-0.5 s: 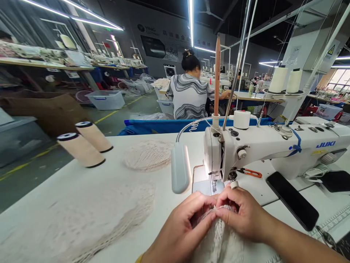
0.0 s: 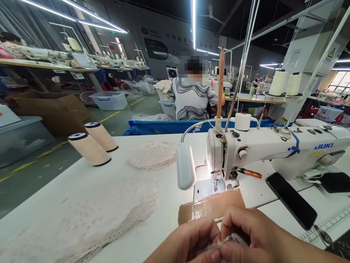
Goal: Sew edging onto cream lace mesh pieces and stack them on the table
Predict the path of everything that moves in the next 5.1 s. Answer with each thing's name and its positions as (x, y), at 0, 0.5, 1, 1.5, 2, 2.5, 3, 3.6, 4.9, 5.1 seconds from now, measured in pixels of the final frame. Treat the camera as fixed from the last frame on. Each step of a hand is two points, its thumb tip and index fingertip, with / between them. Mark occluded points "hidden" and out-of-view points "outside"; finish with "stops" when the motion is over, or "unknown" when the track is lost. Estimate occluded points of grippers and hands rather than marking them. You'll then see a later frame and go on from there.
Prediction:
cream lace mesh piece: (230, 243) (225, 234) (224, 230) (222, 224) (222, 223) (218, 220) (217, 192) (218, 200) (214, 190) (216, 194)
right hand: (217, 250)/(224, 245) (221, 199)/(219, 201) (226, 203)/(218, 207) (228, 197)/(219, 199) (227, 196)/(219, 197) (222, 241)/(220, 219) (225, 187)/(223, 192) (219, 218)/(227, 223) (225, 191)/(219, 199) (219, 218)/(223, 222)

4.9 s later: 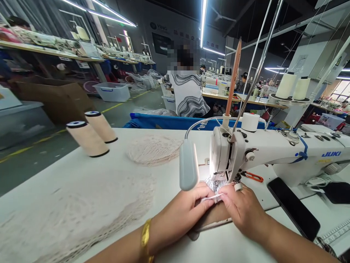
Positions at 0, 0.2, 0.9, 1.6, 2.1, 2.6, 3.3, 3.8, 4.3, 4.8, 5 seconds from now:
cream lace mesh piece: (214, 191) (215, 196) (214, 188) (213, 185) (212, 184) (210, 191) (205, 210) (217, 221) (215, 216) (216, 211) (216, 205)
left hand: (215, 197)/(212, 211) (212, 215)/(215, 229) (207, 204)/(215, 213) (209, 199)/(215, 207) (213, 194)/(217, 200) (210, 204)/(195, 219) (202, 198)/(202, 208) (209, 213)/(214, 222) (207, 209)/(207, 218) (211, 209)/(217, 218) (208, 204)/(212, 213)
right hand: (226, 194)/(219, 202) (218, 222)/(221, 226) (220, 209)/(222, 211) (224, 201)/(222, 204) (225, 201)/(218, 196) (226, 202)/(218, 199) (229, 212)/(219, 220) (229, 215)/(227, 224) (232, 210)/(220, 215) (232, 212)/(224, 219) (233, 209)/(222, 212)

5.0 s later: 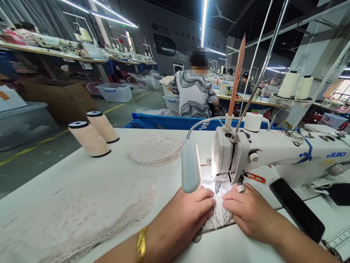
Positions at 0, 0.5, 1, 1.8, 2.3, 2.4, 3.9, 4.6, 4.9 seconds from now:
cream lace mesh piece: (218, 206) (216, 194) (215, 186) (209, 179) (197, 217) (193, 226) (214, 233) (221, 237) outside
left hand: (211, 205)/(215, 214) (209, 216)/(216, 232) (209, 201)/(217, 210) (202, 202)/(204, 195) (194, 195)/(185, 211) (190, 196)/(186, 200) unknown
right hand: (235, 210)/(224, 214) (231, 216)/(224, 222) (233, 205)/(219, 205) (227, 210)/(214, 210) (208, 233)/(195, 216) (210, 239)/(193, 234) (224, 212)/(225, 221) (228, 215)/(221, 218) (233, 257)/(237, 255)

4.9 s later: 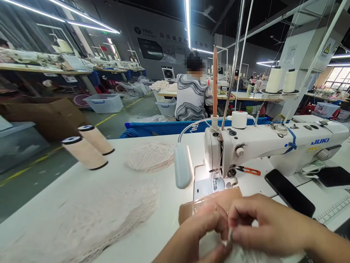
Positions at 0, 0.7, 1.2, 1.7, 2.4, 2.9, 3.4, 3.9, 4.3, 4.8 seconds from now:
cream lace mesh piece: (227, 250) (224, 232) (225, 218) (223, 208) (221, 202) (217, 188) (218, 194) (219, 191) stops
right hand: (229, 241)/(233, 239) (222, 202)/(222, 210) (225, 197)/(221, 204) (226, 194)/(220, 198) (219, 213)/(220, 206) (222, 191)/(220, 197) (219, 213)/(226, 214) (220, 208)/(224, 211) (221, 205)/(220, 207) (223, 198)/(218, 196)

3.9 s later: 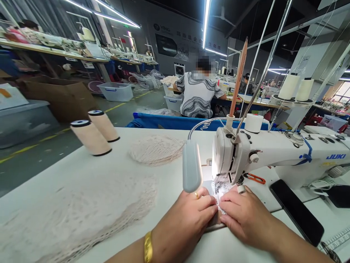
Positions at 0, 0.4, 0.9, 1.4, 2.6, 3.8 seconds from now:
cream lace mesh piece: (221, 196) (221, 193) (221, 193) (219, 189) (212, 201) (212, 189)
left hand: (211, 208)/(216, 220) (209, 207)/(215, 217) (210, 198)/(211, 209) (207, 189)/(204, 192) (207, 214)/(212, 225) (203, 208)/(217, 214)
right hand: (220, 215)/(224, 219) (222, 211)/(221, 214) (224, 204)/(219, 201) (226, 204)/(219, 201) (227, 211)/(219, 216) (230, 206)/(220, 206)

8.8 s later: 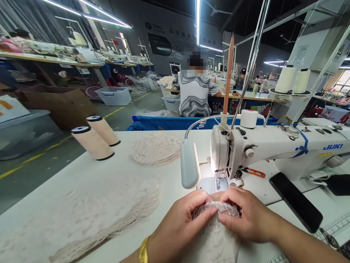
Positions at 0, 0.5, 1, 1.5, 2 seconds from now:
cream lace mesh piece: (215, 232) (221, 234) (220, 233) (219, 230) (222, 228)
left hand: (217, 207)/(207, 222) (216, 212)/(219, 224) (217, 211)/(217, 221) (214, 199)/(214, 203) (214, 201)/(218, 208)
right hand: (220, 219)/(223, 214) (217, 216)/(218, 210) (220, 212)/(222, 214) (224, 194)/(221, 198) (227, 198)/(222, 204)

